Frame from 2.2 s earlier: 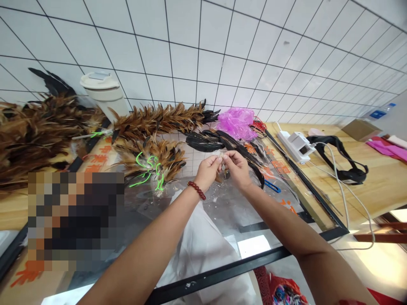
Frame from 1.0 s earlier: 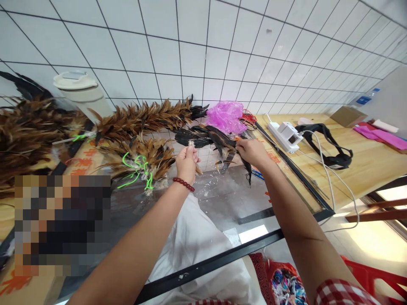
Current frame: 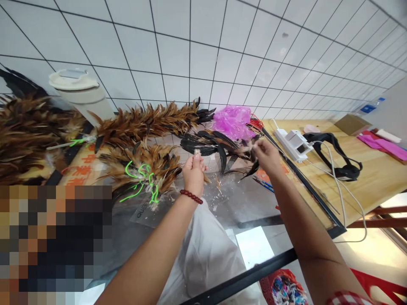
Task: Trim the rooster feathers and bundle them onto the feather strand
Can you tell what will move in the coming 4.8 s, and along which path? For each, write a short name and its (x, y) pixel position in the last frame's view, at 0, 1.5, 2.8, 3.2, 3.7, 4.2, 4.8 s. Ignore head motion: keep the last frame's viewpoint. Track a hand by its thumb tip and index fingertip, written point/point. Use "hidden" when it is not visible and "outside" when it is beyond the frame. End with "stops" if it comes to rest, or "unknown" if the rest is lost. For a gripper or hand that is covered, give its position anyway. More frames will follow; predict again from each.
small bunch of brown feathers: (200, 164) (216, 171) (215, 172) (219, 169) (220, 169) (202, 162) (198, 159)
single brown feather: hidden hidden hidden hidden hidden (218, 173) (214, 160)
left hand: (199, 151)/(202, 160) (218, 157)/(218, 163) (217, 156)/(216, 165) (224, 161)/(221, 170) (228, 165)/(223, 174) (203, 151)/(203, 161) (200, 150)/(201, 160)
right hand: (252, 147)/(251, 149) (223, 164)/(222, 163) (223, 169)/(223, 169) (222, 164)/(224, 164) (225, 164)/(221, 163) (225, 163)/(220, 162) (230, 157)/(229, 158)

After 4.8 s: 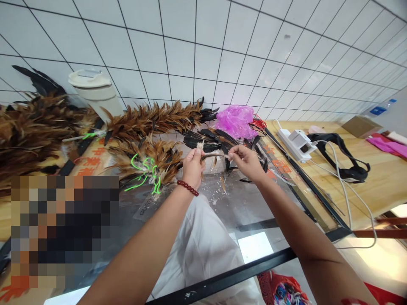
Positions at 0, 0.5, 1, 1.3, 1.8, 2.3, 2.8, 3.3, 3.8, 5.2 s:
small bunch of brown feathers: (200, 154) (200, 154) (212, 160) (217, 161) (207, 159) (220, 165) (220, 166) (218, 171) (217, 168) (215, 171)
single brown feather: (214, 155) (218, 194) stops
left hand: (202, 145)/(203, 155) (202, 145)/(203, 155) (213, 150)/(215, 155) (217, 154)/(219, 162) (207, 155)/(211, 162) (221, 161)/(222, 169) (224, 158)/(221, 171) (227, 163)/(224, 173) (224, 159)/(220, 170) (221, 158)/(221, 163)
right hand: (230, 153)/(229, 155) (221, 164)/(215, 164) (216, 158)/(216, 162) (218, 159)/(218, 162) (215, 168)/(211, 160) (222, 160)/(221, 158) (223, 164)/(218, 158) (224, 162)/(224, 165) (228, 161)/(221, 152) (226, 154)/(220, 150)

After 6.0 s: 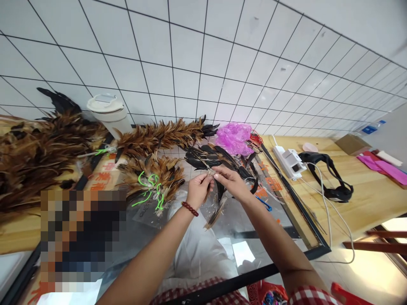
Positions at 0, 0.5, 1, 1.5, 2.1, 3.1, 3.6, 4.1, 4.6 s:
small bunch of brown feathers: (211, 179) (215, 183) (212, 190) (212, 188) (213, 191) (215, 191) (217, 185) (213, 187) (211, 186)
white string: hidden hidden hidden hidden hidden hidden hidden (270, 192) (299, 155)
left hand: (213, 176)/(214, 179) (218, 182)/(218, 186) (220, 182)/(218, 188) (217, 177)/(217, 182) (220, 180)/(215, 185) (222, 182)/(219, 186) (222, 181)/(220, 185) (221, 181)/(217, 186) (219, 180)/(216, 184)
right hand: (214, 175)/(210, 170) (214, 180)/(212, 176) (220, 179)/(218, 178) (217, 173)/(215, 173) (215, 183)/(207, 171) (219, 181)/(213, 176) (219, 176)/(218, 178) (235, 173)/(233, 173) (300, 151)/(298, 151)

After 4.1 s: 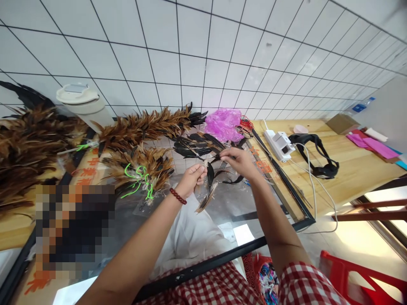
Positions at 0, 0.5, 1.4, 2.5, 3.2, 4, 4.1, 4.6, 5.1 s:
white string: (257, 174) (284, 136) (318, 134) (245, 170) (242, 196) (245, 192) (245, 192) (242, 195) (237, 192)
left hand: (208, 167)/(206, 172) (206, 166)/(204, 171) (207, 166)/(204, 170) (238, 189)/(237, 191) (223, 221)/(227, 222) (224, 228)/(225, 225) stops
right hand: (223, 159)/(220, 159) (285, 132)/(283, 132) (322, 122)/(327, 127) (250, 182)/(250, 181) (265, 198)/(263, 202) (267, 185)/(269, 193) (262, 185)/(266, 193) (254, 180)/(257, 187) (247, 180)/(251, 184)

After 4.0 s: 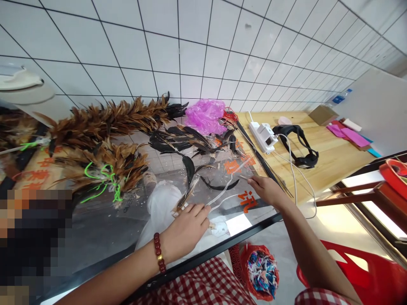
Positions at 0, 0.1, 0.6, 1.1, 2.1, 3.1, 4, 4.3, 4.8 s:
small bunch of brown feathers: hidden hidden hidden hidden hidden (199, 172) (189, 182) (183, 185) (177, 172)
white string: (227, 187) (227, 187) (225, 190) (220, 188) (223, 174) (218, 186) (216, 197) (216, 199) (213, 203)
left hand: (203, 226)/(205, 223) (203, 226)/(205, 224) (204, 227)/(206, 224) (206, 227)/(208, 223) (214, 197)/(217, 196) (198, 172)/(201, 181) (196, 177)/(192, 188) (191, 175)/(189, 186) (178, 161)/(177, 172)
right hand: (249, 179)/(252, 187) (244, 179)/(248, 187) (236, 175)/(240, 181) (229, 175)/(234, 179) (224, 174)/(227, 176) (235, 159)/(233, 161) (191, 168)/(189, 174) (185, 165)/(185, 171) (185, 166)/(189, 172)

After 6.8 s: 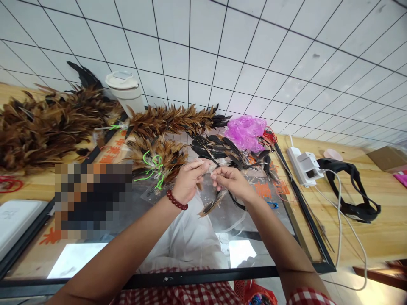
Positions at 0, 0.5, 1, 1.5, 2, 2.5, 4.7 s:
small bunch of brown feathers: (209, 171) (215, 180) (217, 190) (217, 185) (217, 176) (209, 166) (156, 156)
left hand: (212, 166)/(212, 166) (222, 177)/(220, 184) (220, 185)/(220, 194) (221, 179)/(218, 191) (220, 171)/(221, 175) (212, 175)/(217, 173) (151, 157)/(151, 155)
right hand: (212, 176)/(213, 178) (222, 173)/(223, 171) (217, 182)/(218, 182) (222, 175)/(219, 177) (218, 180)/(221, 172) (217, 178)/(217, 181) unknown

